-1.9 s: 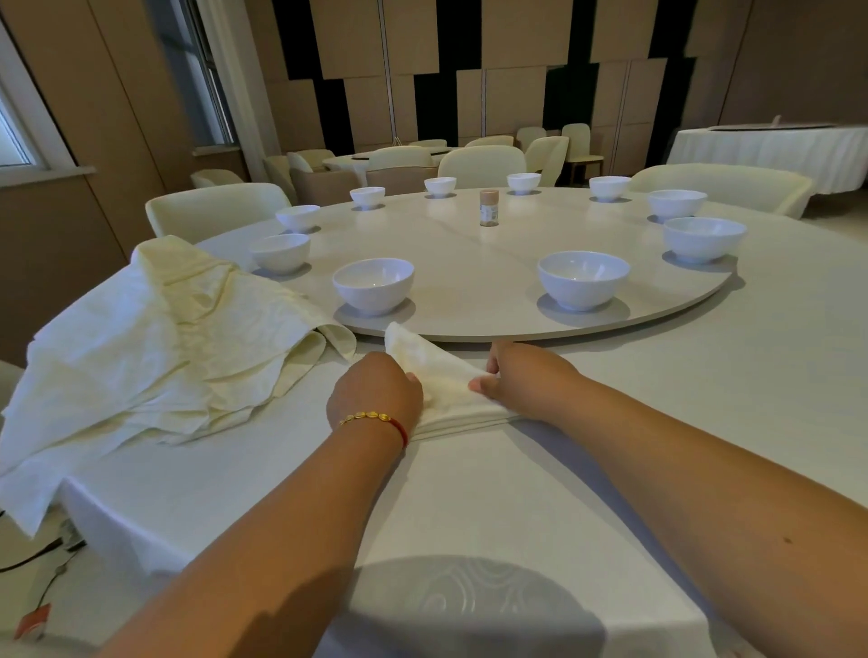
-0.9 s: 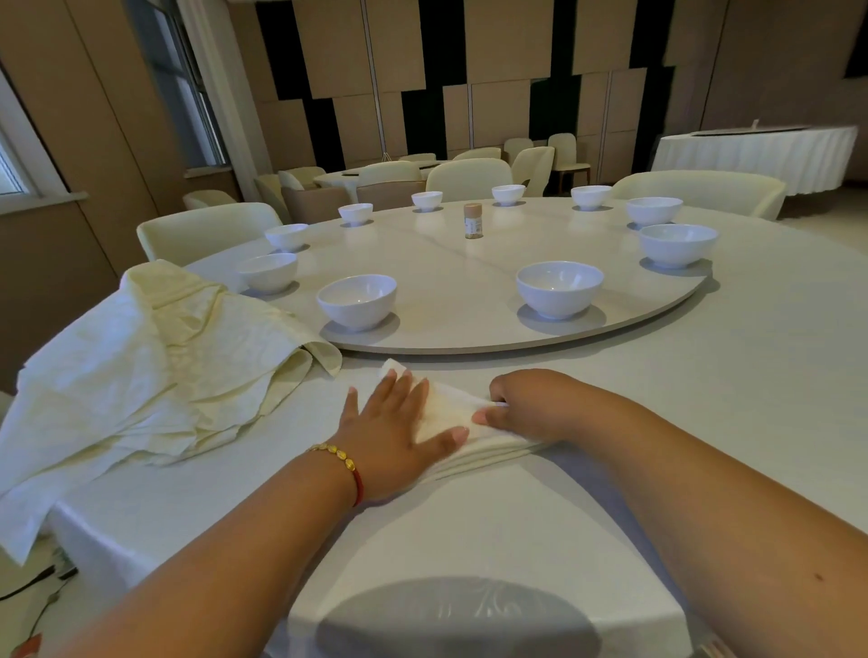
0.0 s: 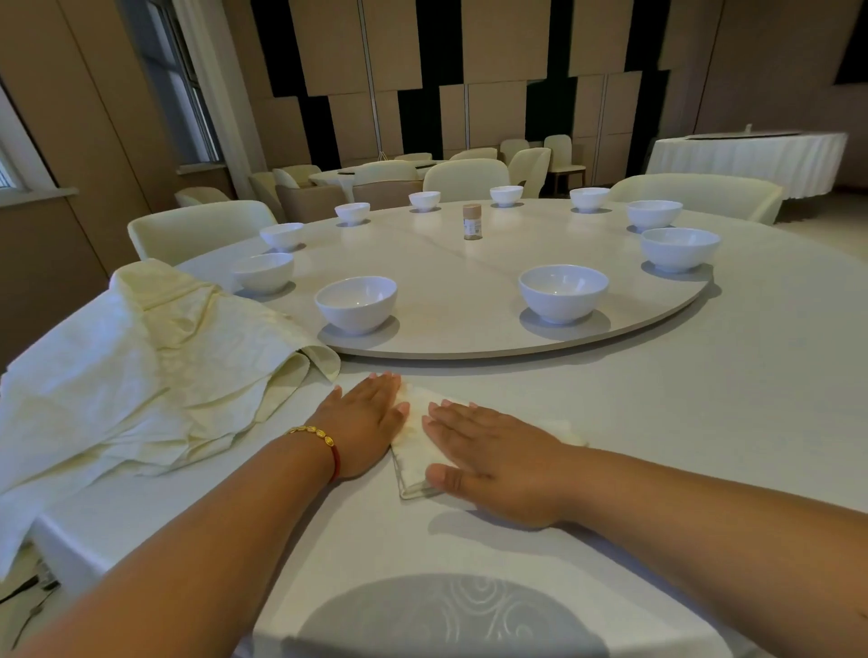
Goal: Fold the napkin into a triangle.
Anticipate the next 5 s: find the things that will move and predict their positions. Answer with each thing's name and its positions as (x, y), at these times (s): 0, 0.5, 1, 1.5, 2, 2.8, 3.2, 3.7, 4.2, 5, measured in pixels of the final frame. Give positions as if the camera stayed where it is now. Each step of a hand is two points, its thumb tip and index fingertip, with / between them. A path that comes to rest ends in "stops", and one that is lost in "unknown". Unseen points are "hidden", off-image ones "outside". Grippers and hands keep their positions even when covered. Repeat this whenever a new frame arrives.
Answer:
cream cloth napkin: (427, 441) (421, 444) (460, 449) (442, 451) (445, 418) (468, 275) (462, 286) (477, 276) (475, 277) (581, 261)
left hand: (402, 403)/(399, 372) (444, 463)/(419, 391) (441, 466)/(421, 390) (420, 519)/(429, 479) (430, 401)/(417, 418) (436, 347)/(428, 345) (440, 298)/(428, 344) (463, 259)/(476, 255) (461, 270)/(480, 301) (448, 314)/(432, 365)
right hand: (429, 469)/(422, 414) (447, 485)/(421, 422) (524, 484)/(495, 402) (472, 515)/(451, 436) (445, 449)/(468, 419) (480, 255)/(485, 269) (468, 270)/(469, 282) (469, 304)/(483, 270) (482, 296)/(496, 295) (498, 279)/(501, 283)

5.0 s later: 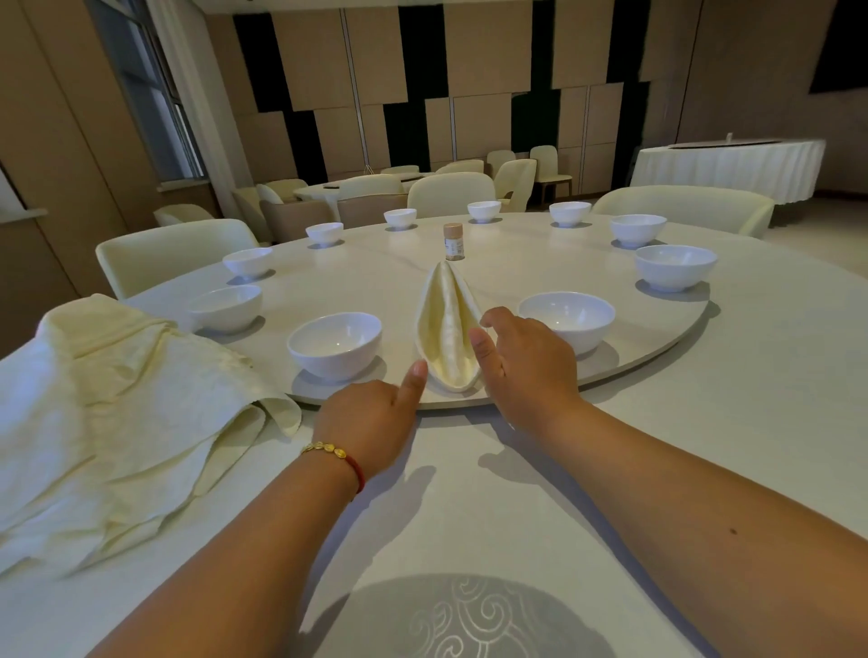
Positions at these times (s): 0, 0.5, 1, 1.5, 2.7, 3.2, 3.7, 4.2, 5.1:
cream patterned cloth napkin: (111, 407) (111, 407) (111, 407) (111, 407) (141, 392) (286, 409) (317, 424) (399, 440) (414, 432)
left hand: (418, 363)/(405, 416) (451, 363)/(507, 403) (362, 395)/(360, 381) (381, 387)/(391, 388) (94, 370)/(112, 380) (472, 396)/(509, 407) (277, 535)/(274, 504) (270, 573)/(283, 535) (318, 489)/(318, 470)
right hand: (472, 325)/(479, 321) (476, 358)/(495, 388) (402, 412)/(413, 390) (396, 425)/(411, 384) (366, 424)/(386, 380) (552, 185)/(477, 236) (358, 562)/(371, 513) (593, 500)/(607, 495) (395, 379)/(431, 433)

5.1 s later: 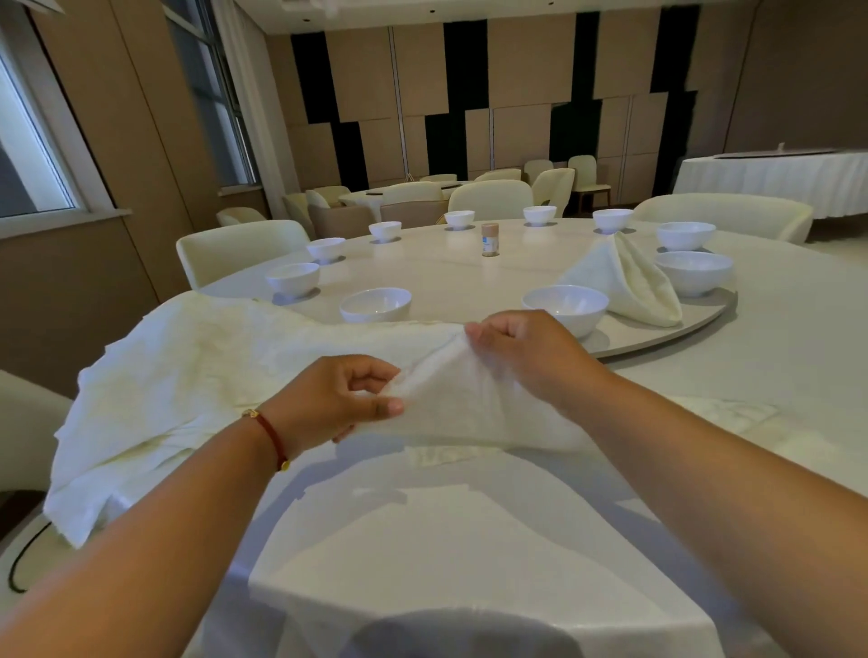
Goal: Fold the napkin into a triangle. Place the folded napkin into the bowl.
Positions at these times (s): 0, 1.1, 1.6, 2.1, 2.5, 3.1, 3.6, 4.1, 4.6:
cream patterned cloth napkin: (461, 393) (460, 356) (494, 363) (512, 367) (524, 429) (454, 408) (472, 442) (484, 427) (488, 404)
left hand: (403, 404)/(401, 393) (424, 278)/(419, 284) (428, 395)/(405, 419) (425, 396)/(421, 398) (379, 410)/(353, 412) (360, 281)/(358, 274) (384, 339)/(385, 352) (386, 282)/(381, 278) (391, 250)/(379, 248)
right hand: (465, 321)/(491, 362) (471, 276)/(472, 255) (453, 473)/(452, 434) (473, 408)/(491, 422) (482, 482)/(506, 491) (472, 490)/(492, 500) (510, 449)/(526, 460) (536, 353)/(545, 363) (529, 246)/(537, 250)

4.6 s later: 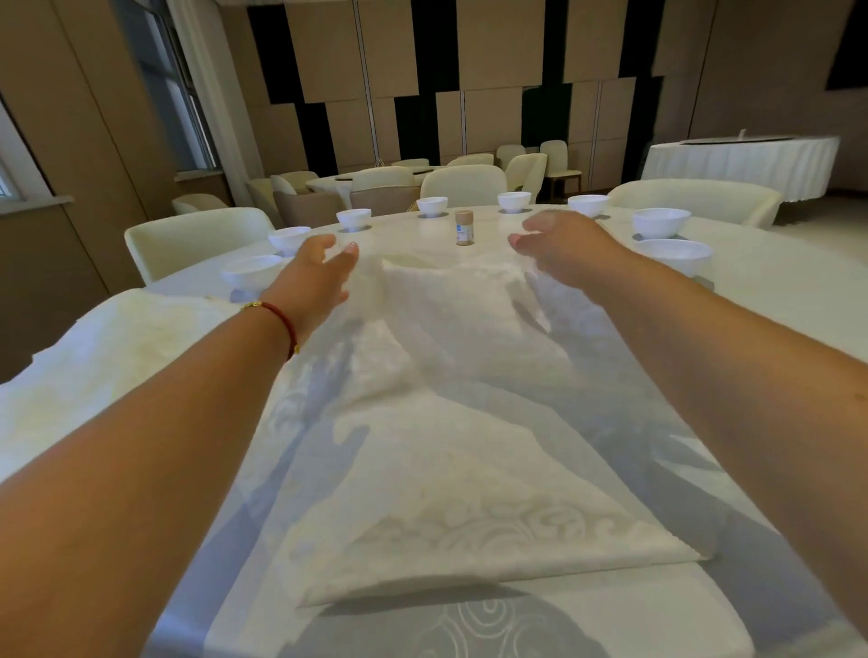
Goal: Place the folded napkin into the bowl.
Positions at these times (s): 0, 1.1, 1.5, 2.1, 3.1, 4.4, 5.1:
cream patterned cloth napkin: (468, 414) (499, 479) (511, 572) (490, 486) (485, 450) (452, 458) (448, 466)
left hand: (356, 243)/(343, 240) (432, 492)/(424, 534) (420, 489)/(448, 498) (417, 371)/(425, 380) (432, 336)/(410, 342) (420, 535)/(407, 446) (168, 598)/(195, 558)
right hand: (509, 237)/(517, 241) (554, 488)/(634, 521) (628, 571)/(602, 579) (520, 372)/(542, 382) (467, 447)/(463, 396) (471, 477)/(462, 427) (370, 521)/(419, 516)

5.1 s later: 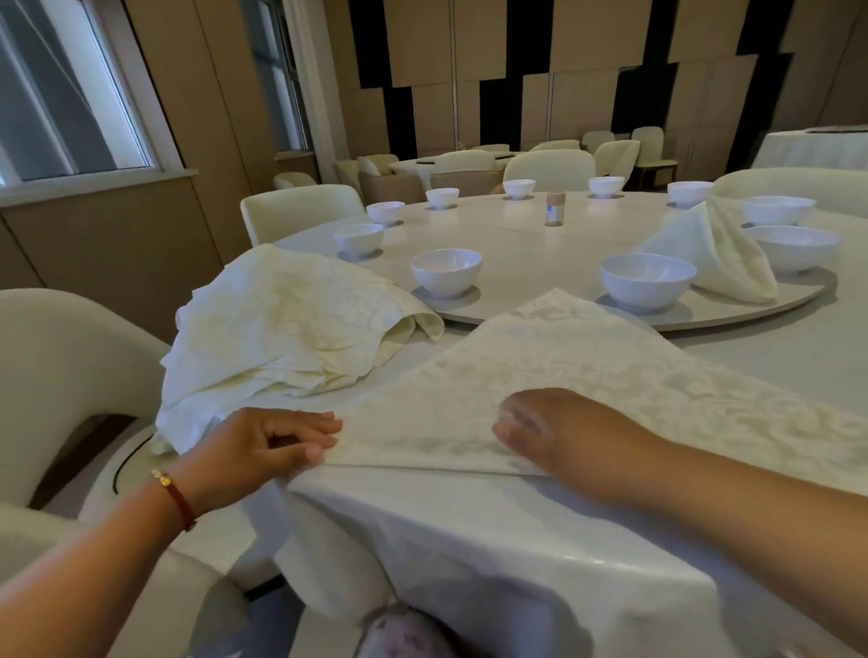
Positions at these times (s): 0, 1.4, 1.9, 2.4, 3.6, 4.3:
cream patterned cloth napkin: (556, 393) (528, 453) (543, 445) (555, 432) (586, 433) (592, 442)
left hand: (328, 460)/(346, 436) (425, 344)/(414, 360) (467, 342)/(451, 344) (479, 346)/(451, 339) (504, 371)/(475, 346) (509, 371)/(479, 341)
right hand: (490, 424)/(523, 436) (495, 420)/(499, 416) (518, 411)/(499, 381) (515, 407)/(489, 394) (567, 432)/(532, 465) (676, 394)/(697, 379)

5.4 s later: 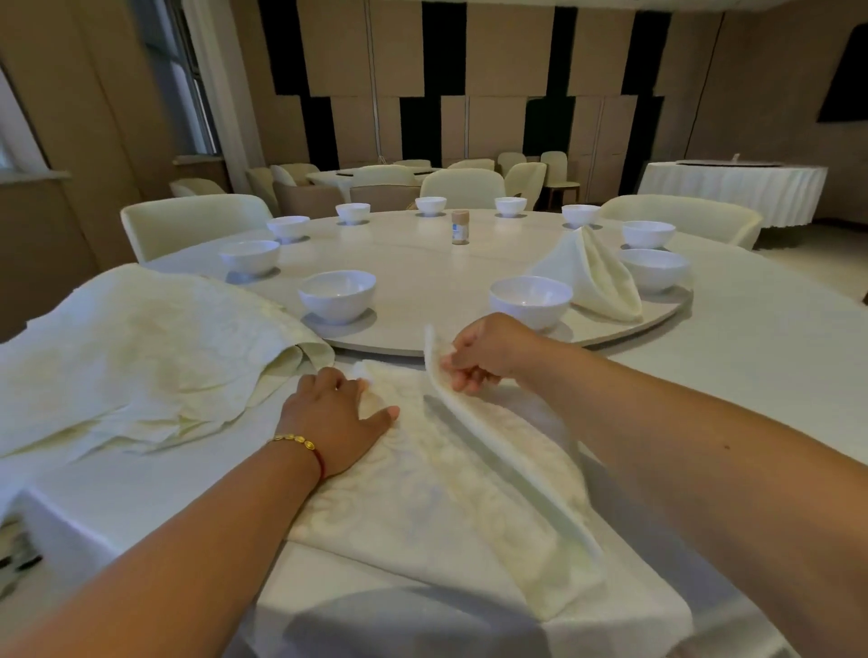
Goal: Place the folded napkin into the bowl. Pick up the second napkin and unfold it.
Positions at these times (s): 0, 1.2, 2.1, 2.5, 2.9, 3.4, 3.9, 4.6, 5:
cream patterned cloth napkin: (441, 482) (416, 478) (451, 235) (483, 351) (503, 545) (491, 505) (494, 500) (517, 504) (509, 504)
left hand: (394, 403)/(365, 373) (361, 405)/(326, 412) (398, 149)/(372, 152) (435, 322)/(402, 337) (467, 544)/(413, 541) (452, 482)/(406, 470) (458, 469)/(479, 405) (493, 483)/(504, 448) (494, 475)/(505, 449)
right hand: (447, 366)/(458, 365) (411, 391)/(445, 380) (485, 150)/(513, 167) (531, 307)/(597, 325) (547, 526)/(609, 516) (528, 454)/(583, 457) (520, 461)/(497, 390) (500, 433)/(473, 424) (446, 414)/(469, 423)

